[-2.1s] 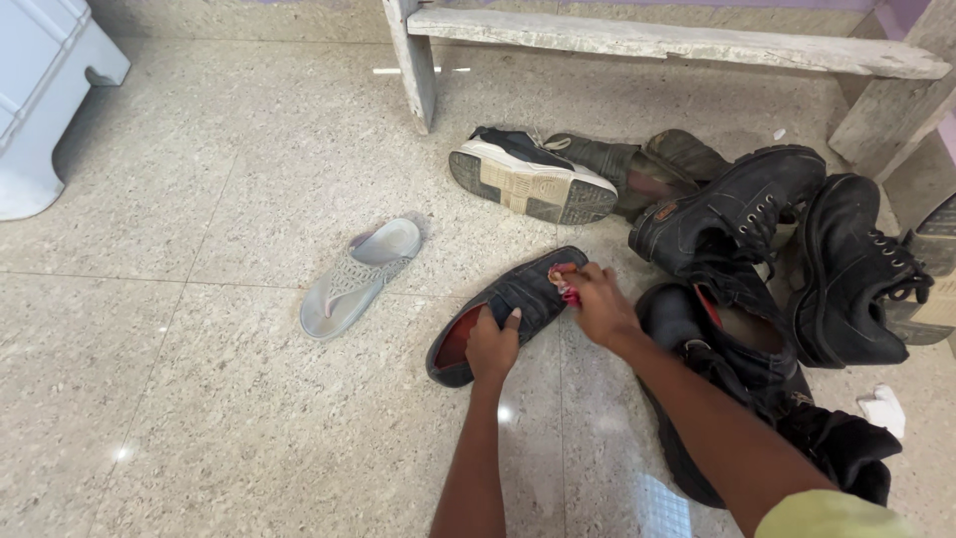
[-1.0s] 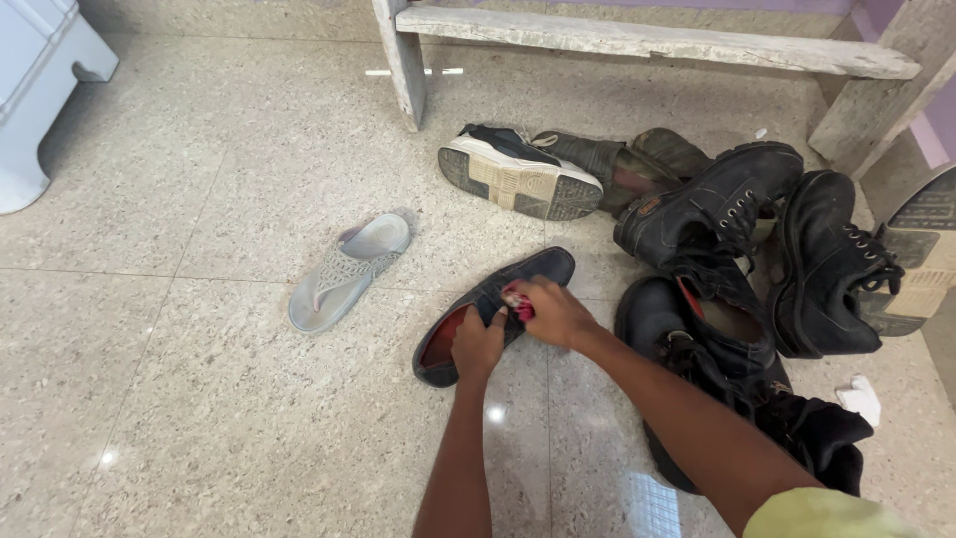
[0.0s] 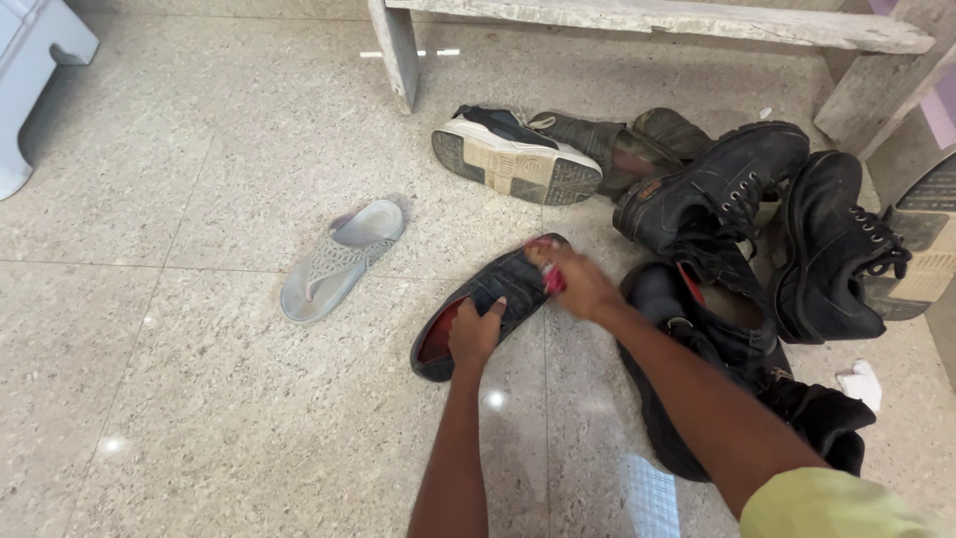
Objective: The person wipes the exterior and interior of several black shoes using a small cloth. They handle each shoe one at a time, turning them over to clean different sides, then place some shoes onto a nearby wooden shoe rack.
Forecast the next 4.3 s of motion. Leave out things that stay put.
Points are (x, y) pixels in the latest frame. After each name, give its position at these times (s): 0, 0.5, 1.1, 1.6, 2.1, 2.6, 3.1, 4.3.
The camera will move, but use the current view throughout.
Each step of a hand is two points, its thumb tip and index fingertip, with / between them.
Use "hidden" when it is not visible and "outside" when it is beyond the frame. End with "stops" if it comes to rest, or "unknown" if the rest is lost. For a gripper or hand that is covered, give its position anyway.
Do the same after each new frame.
pink and orange patterned cloth: (548, 266) (557, 254) (531, 257) (528, 276) (536, 285) (535, 269) stops
left hand: (503, 301)/(473, 302) (503, 302)/(474, 304) (507, 304)/(481, 309) (509, 307)/(485, 312) (507, 306)/(485, 311) (508, 307)/(486, 311) (511, 308)/(492, 316) (523, 317)/(510, 319)
right hand: (564, 285)/(545, 248) (568, 299)/(539, 256) (546, 295)/(508, 272) (538, 294)/(521, 274) (546, 294)/(540, 269) (544, 287)/(535, 264) (560, 293)/(534, 265) (565, 305)/(543, 272)

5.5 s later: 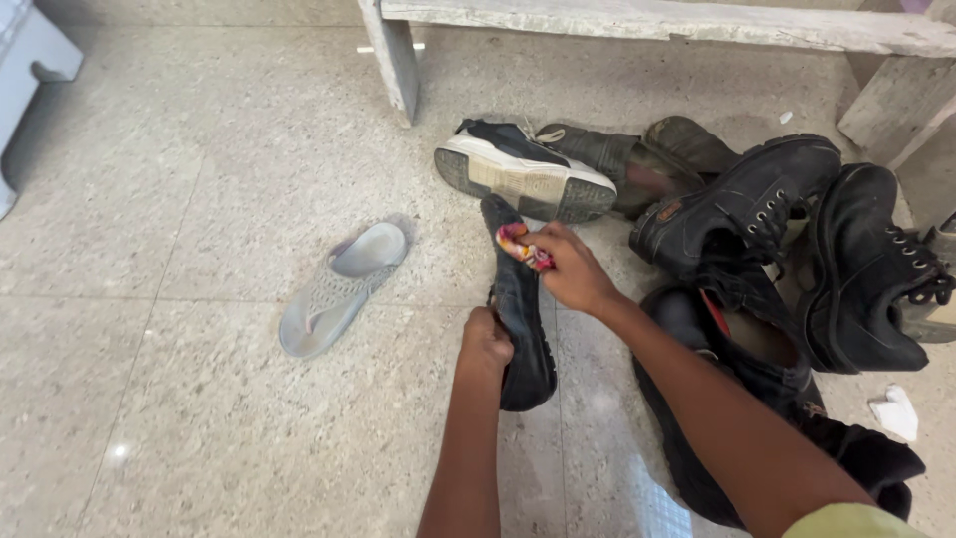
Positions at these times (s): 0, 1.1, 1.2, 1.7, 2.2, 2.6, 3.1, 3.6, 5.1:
black loafer with red lining: (517, 306) (503, 302) (499, 302) (499, 286) (503, 296) (495, 296) (494, 302) (500, 292) (500, 270)
pink and orange patterned cloth: (523, 248) (507, 243) (499, 241) (491, 286) (500, 264) (490, 260) (497, 276) (512, 256) (486, 313)
left hand: (495, 307)/(504, 293) (489, 269)/(486, 303) (484, 274)/(482, 305) (479, 278)/(478, 292) (485, 282)/(479, 304) (474, 285)/(469, 306) (489, 308)/(478, 318) (491, 306)/(482, 307) (483, 348)/(481, 333)
right hand: (546, 263)/(519, 234) (519, 270)/(508, 240) (510, 268)/(500, 238) (508, 305)/(488, 282) (529, 282)/(498, 264) (524, 275)/(484, 252) (528, 293)/(493, 275) (524, 276)/(501, 247) (520, 329)/(495, 315)

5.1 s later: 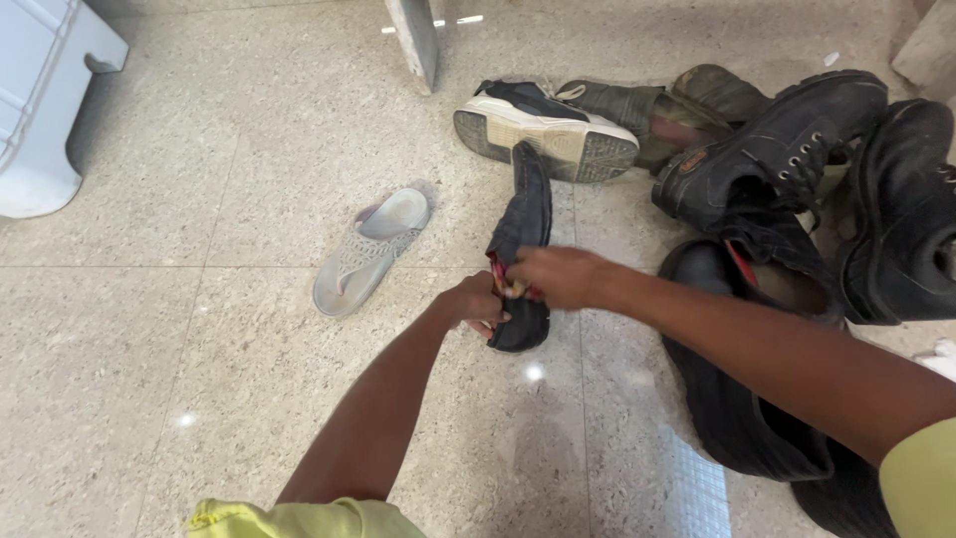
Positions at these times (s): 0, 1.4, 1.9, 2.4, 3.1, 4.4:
black loafer with red lining: (521, 242) (526, 242) (521, 239) (526, 274) (533, 273) (543, 264)
pink and orange patterned cloth: (509, 282) (517, 275) (527, 264) (515, 261) (534, 250) (597, 230)
left hand: (507, 319)/(504, 305) (508, 319)/(506, 306) (508, 315)/(497, 316) (507, 316)/(498, 318) (537, 321)/(527, 319) (542, 317)/(539, 310)
right hand: (544, 296)/(518, 284) (537, 281)/(504, 264) (552, 282)/(517, 254) (545, 268)/(515, 251) (552, 266)/(532, 251) (604, 240)/(565, 204)

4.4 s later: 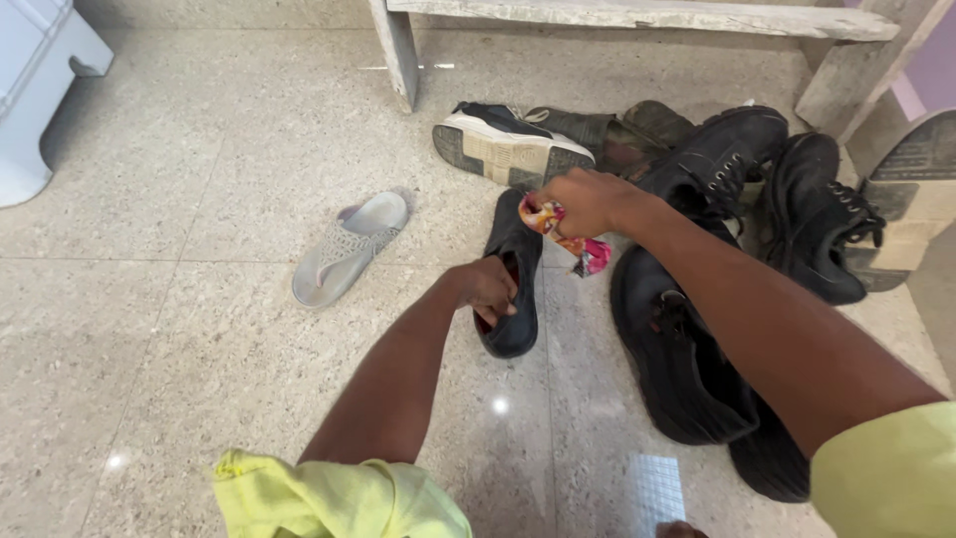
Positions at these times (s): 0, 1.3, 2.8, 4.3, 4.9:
black loafer with red lining: (514, 266) (499, 256) (499, 275) (488, 256) (502, 259)
pink and orange patterned cloth: (559, 230) (516, 289) (523, 293) (510, 288) (533, 306)
left hand: (511, 314)/(509, 308) (524, 318)/(523, 299) (538, 335)/(536, 323) (514, 319)/(522, 310) (517, 312)/(523, 309)
right hand: (564, 238)/(532, 208) (530, 292)/(521, 287) (532, 301)/(519, 288) (515, 288)/(516, 274) (528, 293)/(532, 277)

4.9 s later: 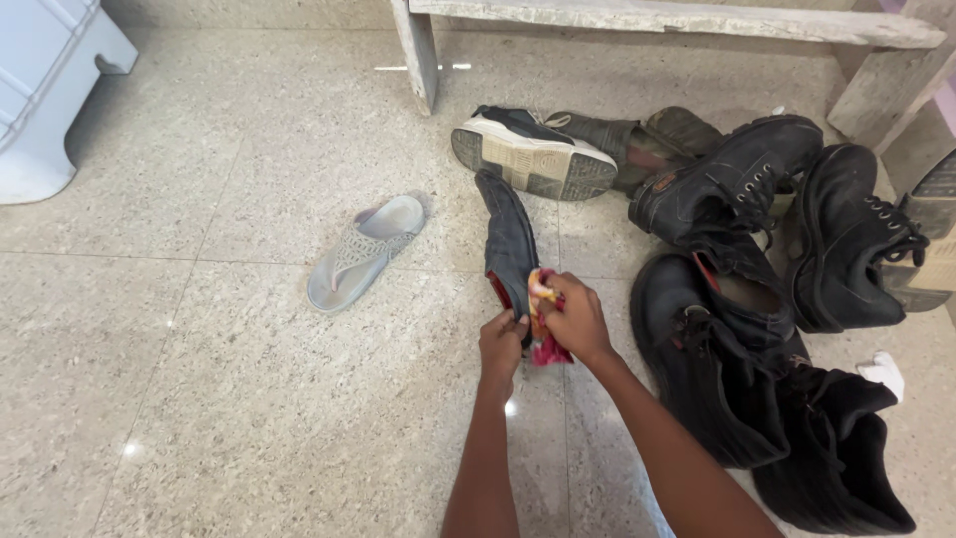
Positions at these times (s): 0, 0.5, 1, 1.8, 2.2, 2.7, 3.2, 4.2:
black loafer with red lining: (511, 263) (508, 254) (535, 230) (543, 183) (532, 185) (536, 185) (541, 191) (537, 202)
pink and orange patterned cloth: (544, 314) (549, 291) (552, 174) (553, 73) (549, 98) (551, 90) (551, 91) (558, 102)
left hand: (526, 319)/(532, 316) (524, 286)/(532, 294) (538, 206)/(545, 190) (539, 109)/(550, 113) (523, 125)/(534, 123) (522, 121)/(529, 127) (538, 122)/(544, 127) (538, 133)/(540, 134)
right hand: (539, 300)/(543, 283) (542, 280)/(546, 263) (543, 180)/(543, 156) (563, 91)/(549, 76) (547, 103)/(537, 96) (547, 95)/(537, 82) (556, 101)/(541, 81) (556, 114)/(542, 89)

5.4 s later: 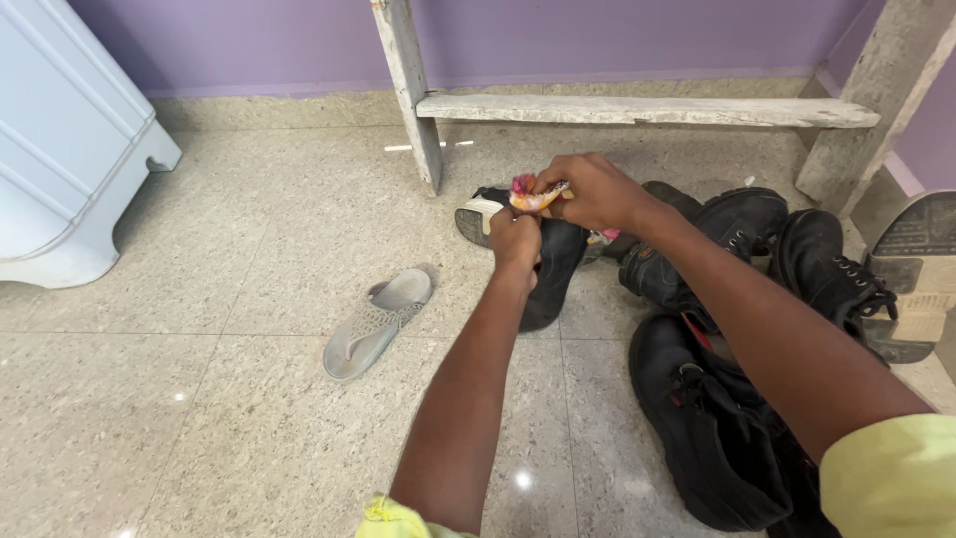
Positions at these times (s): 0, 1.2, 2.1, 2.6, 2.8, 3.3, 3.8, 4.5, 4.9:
black loafer with red lining: (551, 272) (511, 306) (512, 306) (516, 312) (514, 314) (512, 320) (498, 320) (492, 355) (479, 353)
pink and orange patterned cloth: (538, 196) (502, 239) (493, 262) (506, 285) (508, 289) (508, 296) (508, 299) (500, 324) (483, 319)
left hand: (532, 207)/(533, 204) (466, 226)/(463, 239) (464, 224)/(463, 238) (468, 222)/(468, 235) (464, 224)/(467, 238) (504, 251)/(499, 247) (489, 245)/(475, 257) (458, 255)/(444, 268) (439, 254)/(434, 270)
right hand: (546, 215)/(532, 196) (532, 249)/(501, 240) (524, 267)/(492, 261) (536, 287)/(505, 282) (536, 281)/(510, 285) (542, 294)/(510, 292) (537, 304)/(517, 310) (532, 331)/(496, 322) (524, 320)/(485, 326)

